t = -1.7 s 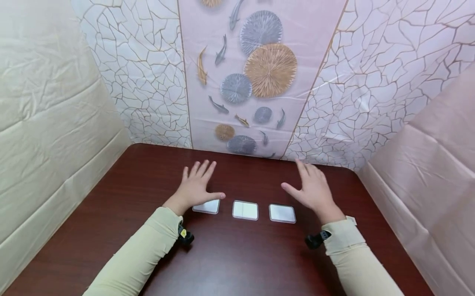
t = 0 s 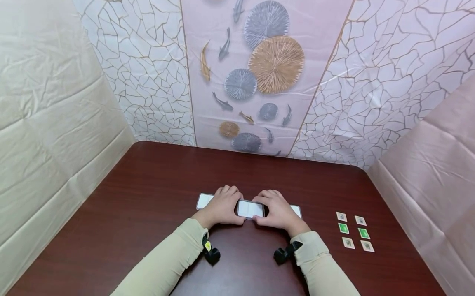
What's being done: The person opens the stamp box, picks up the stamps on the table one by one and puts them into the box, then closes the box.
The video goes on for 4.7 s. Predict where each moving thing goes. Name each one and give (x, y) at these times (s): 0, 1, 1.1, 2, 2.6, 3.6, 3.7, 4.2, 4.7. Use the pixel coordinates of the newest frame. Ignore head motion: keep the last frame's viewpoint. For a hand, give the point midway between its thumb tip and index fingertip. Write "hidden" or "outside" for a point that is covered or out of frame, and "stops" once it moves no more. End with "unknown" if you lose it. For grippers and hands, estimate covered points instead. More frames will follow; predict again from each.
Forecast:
clear plastic box lid: (252, 209) (256, 187) (254, 187) stops
clear plastic box lid: (292, 212) (292, 212) (292, 212) (292, 212) (292, 212) (288, 213) (288, 212) (290, 202) (288, 191)
left hand: (247, 209) (248, 208) (247, 209) (248, 208) (264, 209) (276, 210) (276, 210) (278, 210) (281, 213)
right hand: (257, 209) (262, 185) (262, 185) (258, 181) (287, 198) (288, 211) (289, 211) (291, 200) (289, 190)

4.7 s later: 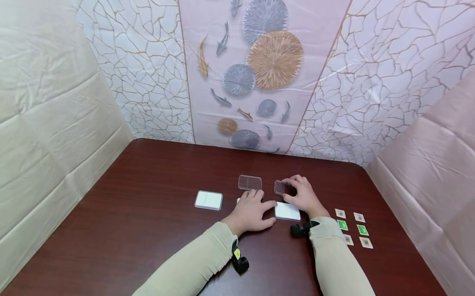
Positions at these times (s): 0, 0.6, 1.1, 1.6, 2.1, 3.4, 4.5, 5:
left hand: (280, 210) (279, 210) (279, 211) (279, 211) (276, 206) (215, 197) (212, 198) (211, 198)
right hand: (287, 187) (285, 184) (285, 184) (285, 184) (287, 184) (285, 202) (279, 196) (223, 197)

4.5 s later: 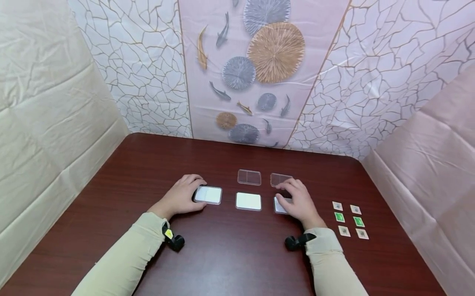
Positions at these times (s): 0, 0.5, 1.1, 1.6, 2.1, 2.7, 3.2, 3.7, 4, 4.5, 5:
clear plastic box lid: (209, 195) (209, 195) (209, 194) (215, 181) (214, 174) stops
left hand: (211, 193) (211, 193) (211, 193) (208, 194) (209, 195) (208, 195) (216, 192) (250, 198) (268, 200) (280, 201) (281, 202)
right hand: (279, 191) (223, 192) (219, 194) (223, 182) (223, 173) (223, 169) (276, 172) (339, 196) (343, 201) stops

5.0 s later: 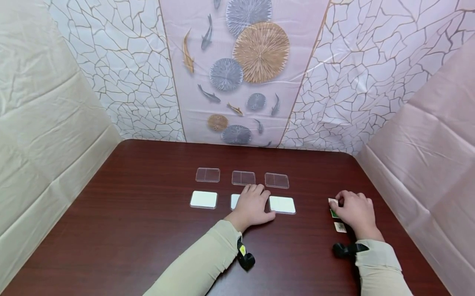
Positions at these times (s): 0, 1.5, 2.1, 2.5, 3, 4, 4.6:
cream postage stamp: (333, 202) (275, 202) stops
right hand: (337, 200) (281, 196) (280, 199) (301, 189) (354, 197) (355, 202) (359, 198)

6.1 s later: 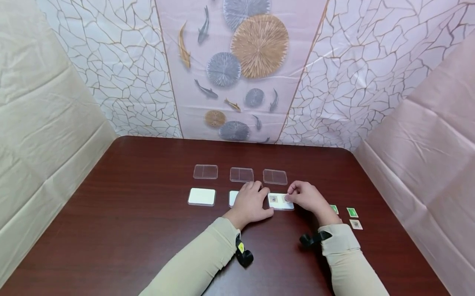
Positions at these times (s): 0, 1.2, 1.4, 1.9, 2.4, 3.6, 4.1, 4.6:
clear plastic box lid: (275, 177) (274, 177) (276, 179) (282, 186) (281, 199) stops
right hand: (292, 195) (285, 176) (287, 178) (292, 187) (294, 199) (293, 203) (293, 200) (307, 196)

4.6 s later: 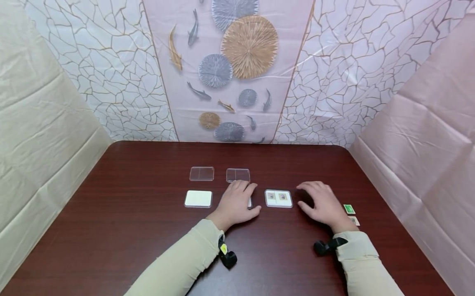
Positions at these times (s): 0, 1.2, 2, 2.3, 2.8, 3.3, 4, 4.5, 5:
green postage stamp: hidden (327, 200) (315, 191) (291, 188) (240, 193) (231, 196) stops
left hand: (262, 195) (234, 198) stops
right hand: (302, 194) (331, 200) (320, 188) (296, 186) (246, 191) (237, 193) (236, 193) (299, 180) (347, 196)

